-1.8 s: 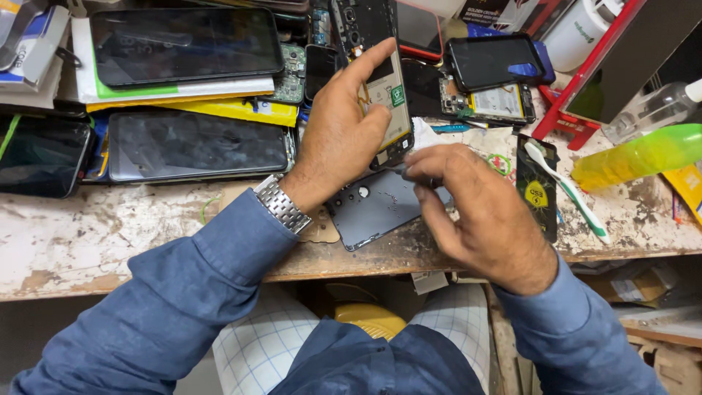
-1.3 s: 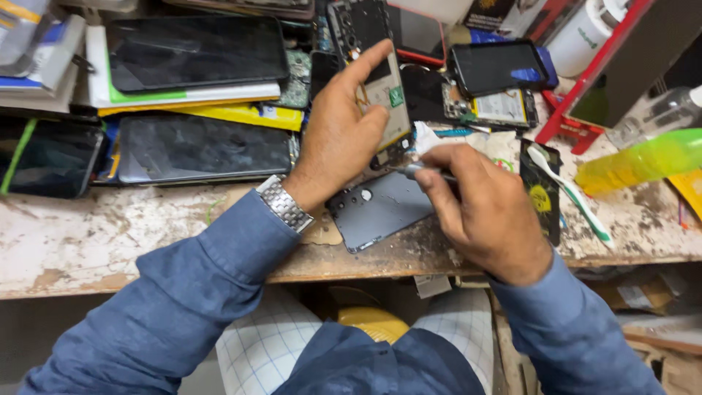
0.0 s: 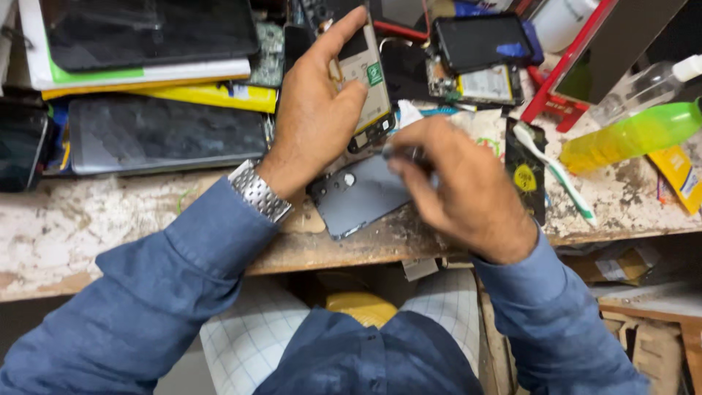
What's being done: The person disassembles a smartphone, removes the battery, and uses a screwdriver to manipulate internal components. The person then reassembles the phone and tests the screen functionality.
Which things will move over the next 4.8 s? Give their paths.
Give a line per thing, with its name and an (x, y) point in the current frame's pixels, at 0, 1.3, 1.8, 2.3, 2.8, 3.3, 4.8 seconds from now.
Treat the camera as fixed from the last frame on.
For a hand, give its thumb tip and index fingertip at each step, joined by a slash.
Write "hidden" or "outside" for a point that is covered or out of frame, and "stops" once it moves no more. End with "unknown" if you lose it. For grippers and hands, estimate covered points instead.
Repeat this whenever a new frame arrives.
opened smartphone with exposed battery: (353, 60) (363, 70) (362, 71) (368, 65) (400, 108) (398, 104) (396, 104)
silver precision screwdriver: (401, 155) (433, 195) (431, 194) (451, 170) (484, 123) stops
left hand: (351, 84)/(358, 13) (357, 82)/(367, 28) (360, 82)/(370, 26) (384, 89)/(395, 69) (418, 117)/(422, 111) (416, 106)/(417, 108) (409, 98)/(415, 99)
right hand: (392, 155)/(405, 131) (425, 192)/(454, 177) (424, 192)/(452, 177) (451, 171)/(484, 157) (485, 121)/(524, 107) (485, 121)/(527, 108) (475, 128)/(518, 118)

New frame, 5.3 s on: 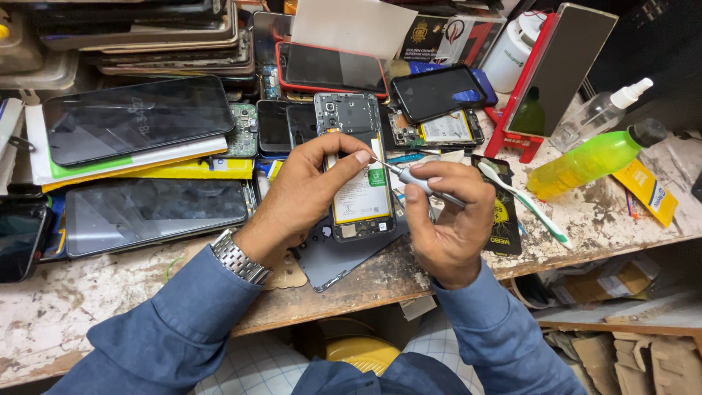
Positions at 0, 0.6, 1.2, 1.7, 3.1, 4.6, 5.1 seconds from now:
opened smartphone with exposed battery: (355, 166) (353, 164) (355, 165) (354, 166) (335, 153) (325, 145) (332, 148)
silver precision screwdriver: (419, 182) (423, 183) (424, 182) (425, 182) (405, 217) (394, 196) (394, 201)
left hand: (365, 158)/(373, 159) (361, 158)/(369, 160) (365, 161)/(370, 163) (365, 163)/(371, 163) (348, 147)/(351, 149) (340, 140)/(343, 144) (344, 142)/(347, 145)
right hand: (410, 188)/(441, 179) (414, 189)/(444, 180) (414, 188)/(444, 179) (414, 188)/(444, 178) (401, 222)/(418, 211) (389, 211)/(394, 191) (383, 206)/(384, 183)

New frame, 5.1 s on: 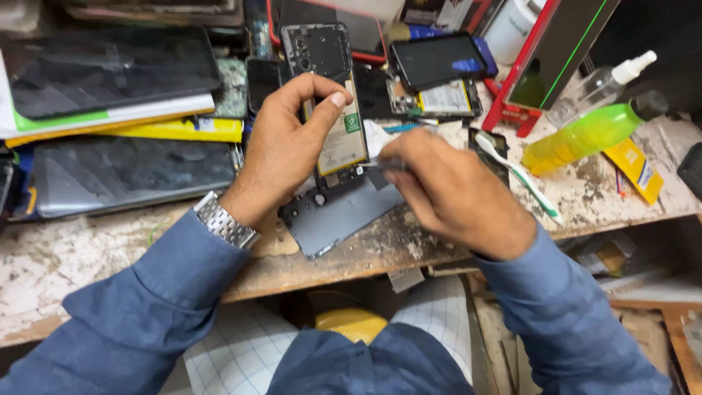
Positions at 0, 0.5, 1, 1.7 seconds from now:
opened smartphone with exposed battery: (328, 105) (338, 108) (344, 118) (344, 121)
silver precision screwdriver: (395, 163) (439, 138) (421, 126) (417, 127)
left hand: (341, 99)/(344, 103) (345, 101)/(352, 104) (355, 113)/(364, 115) (355, 116)/(364, 116)
right hand: (382, 170)/(386, 144) (423, 148)/(445, 131) (407, 134)/(434, 115) (409, 138)/(430, 119)

